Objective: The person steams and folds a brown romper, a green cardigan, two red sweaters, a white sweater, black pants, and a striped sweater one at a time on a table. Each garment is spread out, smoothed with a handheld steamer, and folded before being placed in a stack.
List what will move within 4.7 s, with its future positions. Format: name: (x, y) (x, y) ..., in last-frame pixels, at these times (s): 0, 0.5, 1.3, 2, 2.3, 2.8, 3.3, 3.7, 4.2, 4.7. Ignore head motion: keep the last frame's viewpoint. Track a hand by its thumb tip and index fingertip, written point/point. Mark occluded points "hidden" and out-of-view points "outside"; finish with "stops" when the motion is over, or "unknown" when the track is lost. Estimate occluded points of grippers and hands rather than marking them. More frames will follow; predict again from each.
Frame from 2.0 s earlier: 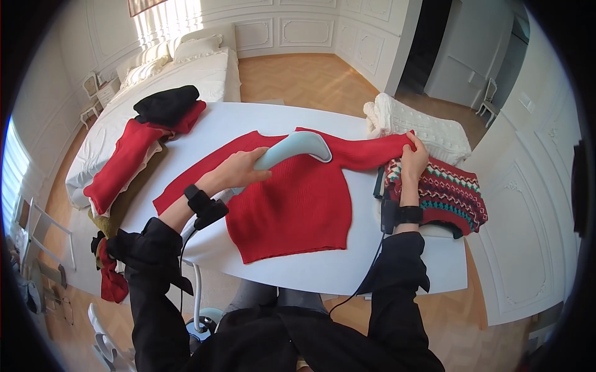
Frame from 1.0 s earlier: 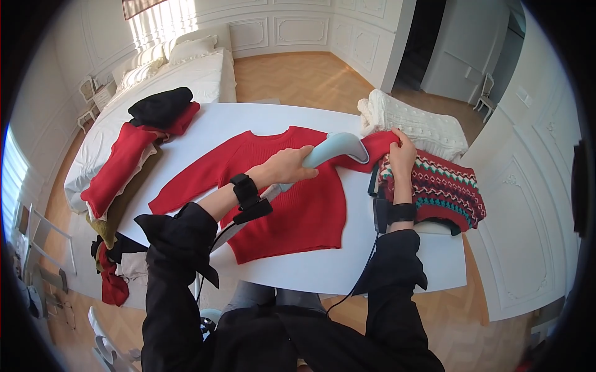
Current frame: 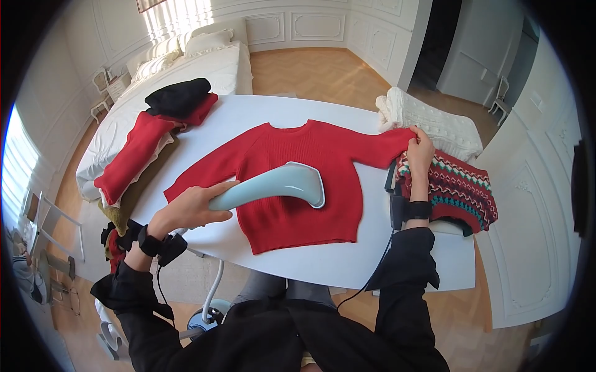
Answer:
light blue handheld steamer: (272, 182) (195, 103) (254, 146) (290, 136) (258, 144) (218, 160) (210, 107) (224, 88) (228, 90) (225, 96)
plain red ribbed sweater: (300, 203) (290, 186) stops
left hand: (228, 216)/(237, 182) (172, 161)/(169, 135) (228, 179)/(229, 152) (268, 161)/(269, 138) (229, 173)/(232, 148) (184, 196)/(187, 170) (192, 137)/(192, 120) (216, 105)/(213, 104) (224, 108)/(216, 102) (237, 149)/(238, 129)
right hand: (413, 138)/(412, 126) (308, 123)/(302, 111) (333, 172)/(331, 165) (342, 173)/(339, 172) stops

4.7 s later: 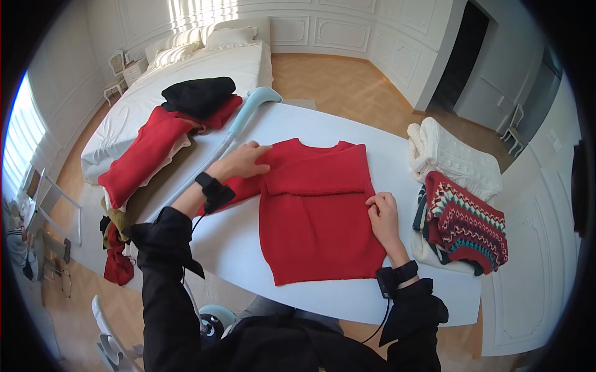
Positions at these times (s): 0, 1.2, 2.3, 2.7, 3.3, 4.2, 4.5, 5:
plain red ribbed sweater: (317, 212) (321, 216) (321, 216) (317, 215) (314, 210) (317, 203) (322, 224) (320, 242)
left hand: (264, 166)/(266, 143) (348, 185)/(359, 177) (342, 188)/(339, 176) (293, 182)/(290, 163) (294, 182)/(291, 162) (279, 148)/(275, 134) (266, 209)/(272, 199) (250, 234)/(261, 233)
right hand: (373, 207)/(371, 204) (374, 209)/(372, 206) (370, 212)/(369, 209) (369, 212)/(368, 210) (345, 173)/(353, 167) (359, 165)/(372, 149) (379, 216)/(379, 205) (383, 258)/(376, 253)

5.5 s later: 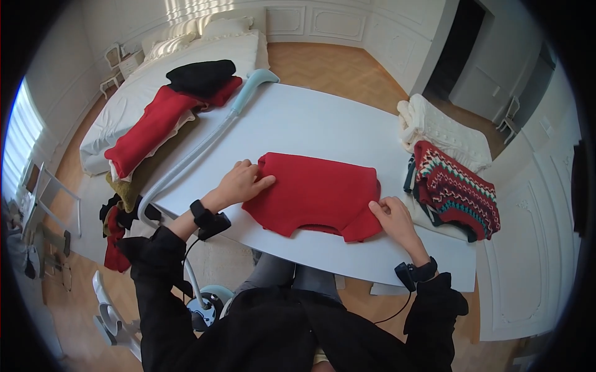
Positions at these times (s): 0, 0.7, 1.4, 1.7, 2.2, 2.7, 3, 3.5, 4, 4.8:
plain red ribbed sweater: (315, 195) (300, 183) (145, 121) stops
red patterned knit cardigan: (455, 188) (455, 188) (455, 188) (455, 188) (455, 188) (460, 193) (457, 194) (378, 194) (340, 192) (376, 126)
left hand: (271, 180)/(256, 176) (253, 171)/(250, 152) (118, 147)/(116, 144) (118, 144)/(111, 142) (226, 135)/(227, 116) (335, 172)/(340, 166) (344, 172)/(353, 146) (321, 153)/(324, 142) (270, 121)/(277, 120) (233, 28)/(240, 22)
right hand: (372, 206)/(381, 207) (351, 179)/(355, 162) (255, 128)/(254, 112) (308, 168)/(304, 155) (392, 171)/(393, 156) (437, 186)/(442, 176) (413, 148)/(415, 141) (323, 193)/(327, 159) (352, 277)/(346, 240) (528, 98)/(515, 86)

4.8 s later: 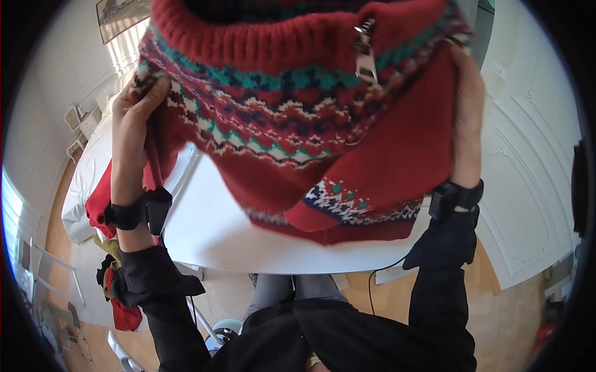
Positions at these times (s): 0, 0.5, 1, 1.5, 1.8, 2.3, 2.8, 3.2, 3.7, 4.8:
light blue handheld steamer: (189, 158) (189, 158) (189, 158) (189, 158) (189, 158) (189, 158) (189, 158) (189, 158) (205, 106) (194, 95)
red patterned knit cardigan: (303, 130) (289, 187) (291, 185) (294, 187) (293, 187) stops
left hand: (165, 83)/(171, 75) (245, 168)/(246, 158) (258, 196)/(261, 182) (262, 204)/(266, 184) (268, 212)/(269, 189) (179, 211)/(186, 181) (169, 165)/(174, 142) (165, 189)/(172, 169) (204, 143)/(192, 133) (168, 157)/(163, 135)
right hand: (451, 49)/(436, 44) (329, 171)/(318, 153) (346, 127)/(347, 117) (349, 169)/(345, 163) (328, 184)/(330, 181) (318, 159)/(316, 157) (323, 159)/(319, 157) stops

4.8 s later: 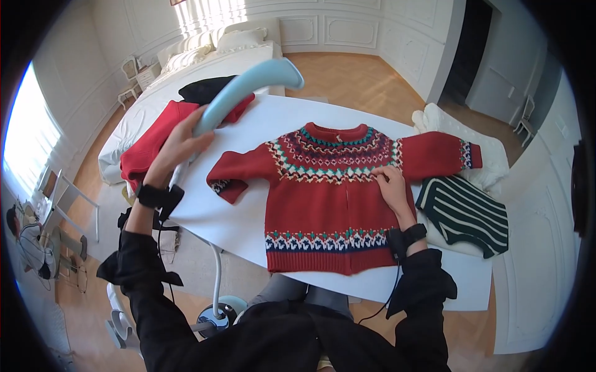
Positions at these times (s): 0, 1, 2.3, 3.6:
light blue handheld steamer: (246, 84) (352, 154) (347, 172) (376, 180)
left hand: (214, 134)/(214, 109) (324, 185)/(328, 152) (306, 207)/(319, 167) (347, 216)/(354, 177)
right hand: (380, 176)/(376, 173) (395, 170)/(392, 167) (407, 169)/(404, 164) (427, 172)/(427, 165)

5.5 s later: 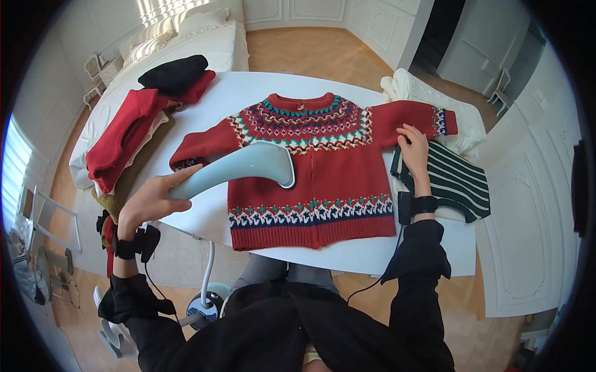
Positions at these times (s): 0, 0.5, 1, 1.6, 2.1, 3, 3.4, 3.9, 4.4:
light blue handheld steamer: (240, 163) (216, 119) (207, 129) (237, 133) (236, 133) (226, 124) (256, 150) (245, 152) (237, 158)
left hand: (186, 208)/(199, 167) (184, 163)/(187, 132) (171, 175)/(174, 142) (198, 178)/(205, 141) (198, 181)/(205, 145) (192, 174)/(193, 141) (207, 194)/(217, 155) (192, 196)/(204, 158) (182, 198)/(196, 160)
right hand: (401, 136)/(399, 130) (401, 136)/(399, 130) (401, 136)/(399, 130) (422, 136)/(431, 129) (429, 119)/(432, 118) (306, 190)/(300, 183) (311, 186)/(307, 183) (310, 192)/(307, 187) (312, 188)/(309, 184)

